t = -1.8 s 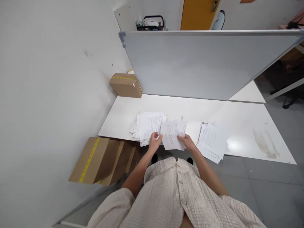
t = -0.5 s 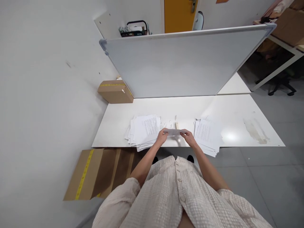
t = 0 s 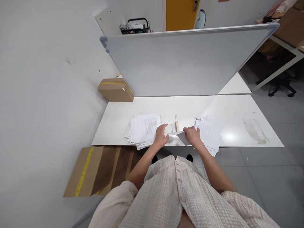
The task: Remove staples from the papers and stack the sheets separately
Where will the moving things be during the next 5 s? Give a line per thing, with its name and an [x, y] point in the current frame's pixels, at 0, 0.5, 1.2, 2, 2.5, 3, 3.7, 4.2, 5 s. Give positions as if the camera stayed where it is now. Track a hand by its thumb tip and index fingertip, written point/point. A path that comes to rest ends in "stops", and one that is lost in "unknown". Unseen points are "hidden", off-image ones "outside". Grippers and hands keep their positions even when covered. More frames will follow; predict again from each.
set of printed white sheets: [176, 137] [176, 135] [178, 136] [190, 143] [188, 142] [187, 142] [209, 135] stops
left hand: [168, 135]/[168, 125] [168, 136]/[171, 134] [168, 131]/[168, 131] [171, 134]/[173, 130] [174, 134]/[177, 129] [174, 136]/[178, 131] [168, 137]/[170, 133] [153, 139]/[154, 134] [150, 135]/[149, 137]
right hand: [185, 132]/[182, 132] [185, 134]/[184, 136] [186, 135]/[185, 136] [197, 147]/[197, 146] [194, 146]/[194, 145] [192, 146]/[192, 145] [213, 139]/[216, 139] [188, 135]/[190, 132] [171, 140]/[172, 138]

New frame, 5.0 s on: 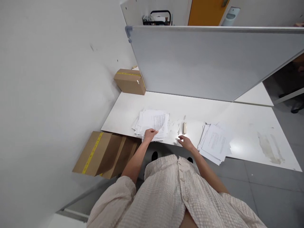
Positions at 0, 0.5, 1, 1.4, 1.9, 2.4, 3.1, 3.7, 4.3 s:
set of printed white sheets: [154, 122] [174, 133] [180, 135] [179, 134] [170, 134] [176, 134] [185, 133] stops
left hand: [157, 131]/[156, 132] [166, 139]/[167, 139] [158, 136]/[158, 133] [154, 130]/[155, 132] [171, 145]/[174, 145] [167, 130]/[167, 128] [176, 130]/[177, 129] stops
right hand: [178, 140]/[178, 138] [177, 132]/[176, 132] [183, 135]/[183, 134] [183, 135]/[181, 133] [176, 131]/[173, 132] [182, 135]/[180, 133] [191, 135]/[190, 133] stops

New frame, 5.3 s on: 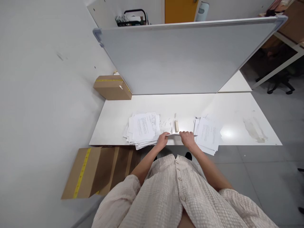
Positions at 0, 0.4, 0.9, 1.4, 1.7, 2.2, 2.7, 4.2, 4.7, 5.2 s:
set of printed white sheets: [178, 134] [190, 142] [189, 143] [188, 141] [191, 140] [206, 134] stops
set of white sheets with a blank face: hidden hidden hidden hidden hidden [143, 126] [143, 126] [167, 135] stops
left hand: [167, 136]/[170, 134] [171, 136]/[173, 135] [172, 133]/[175, 131] [173, 137]/[180, 130] [173, 137]/[179, 130] [155, 136]/[154, 131] [153, 138]/[152, 133] [153, 137]/[149, 133] [148, 136]/[150, 138] [148, 134]/[148, 136]
right hand: [184, 136]/[181, 136] [196, 138]/[194, 137] [195, 144]/[193, 143] [193, 142]/[191, 142] [198, 141]/[197, 141] [215, 132]/[222, 132] [178, 136]/[178, 133] [173, 134]/[172, 133] stops

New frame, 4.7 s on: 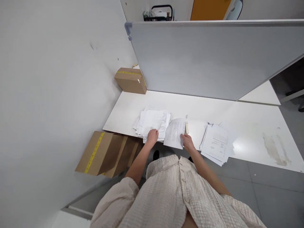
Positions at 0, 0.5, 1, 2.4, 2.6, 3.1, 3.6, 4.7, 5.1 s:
set of white sheets with a blank face: [174, 133] [174, 133] [173, 132] [182, 133] [186, 134] [184, 136] [186, 133] [184, 135] [189, 140]
left hand: [157, 132]/[159, 134] [157, 130]/[156, 132] [155, 130]/[154, 130] [173, 131]/[173, 132] [178, 131]/[175, 134] [178, 134]/[179, 133] [177, 130]/[177, 130] [175, 133]/[177, 133] [181, 131]/[182, 131]
right hand: [181, 134]/[179, 134] [180, 134]/[179, 133] [178, 133]/[177, 133] [190, 137]/[189, 133] [195, 136]/[194, 132] [194, 136]/[192, 134] [194, 136]/[192, 134] [193, 137]/[191, 137] [198, 139]/[196, 140]

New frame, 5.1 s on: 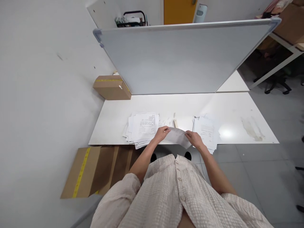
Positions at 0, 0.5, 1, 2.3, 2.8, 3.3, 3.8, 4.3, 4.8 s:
set of white sheets with a blank face: [178, 137] [189, 142] [187, 139] [206, 133] stops
set of white sheets with bold text: hidden hidden [144, 127] [144, 127] [143, 125] [163, 137] [175, 135] [174, 135] [163, 132]
left hand: [170, 130]/[171, 130] [171, 133]/[175, 128] [172, 133]/[178, 129] [149, 136]/[149, 136] [145, 133]/[146, 134] [151, 143]/[152, 146] [151, 137]/[150, 132] [146, 134]/[148, 133] [161, 144]/[164, 143]
right hand: [187, 134]/[186, 135] [198, 143]/[197, 145] [194, 141]/[194, 142] [178, 134]/[178, 131] [165, 134]/[164, 135] [167, 131]/[166, 131] [176, 131]/[176, 130] [175, 131]/[174, 130] [172, 126]/[167, 130]

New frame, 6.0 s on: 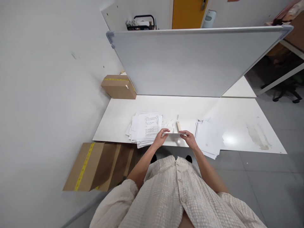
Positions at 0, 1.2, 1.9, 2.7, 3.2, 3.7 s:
set of white sheets with bold text: [175, 134] [177, 131] [179, 133] [191, 142] [190, 140] [203, 138]
left hand: [168, 134]/[169, 130] [169, 129]/[170, 128] [173, 128]/[173, 128] [177, 138]/[178, 132] [177, 136]/[180, 131] [172, 134]/[174, 128]
right hand: [181, 135]/[180, 133] [182, 132]/[181, 130] [187, 133]/[185, 132] [198, 145]/[197, 145] [196, 142]/[196, 142] [209, 140]/[209, 141]

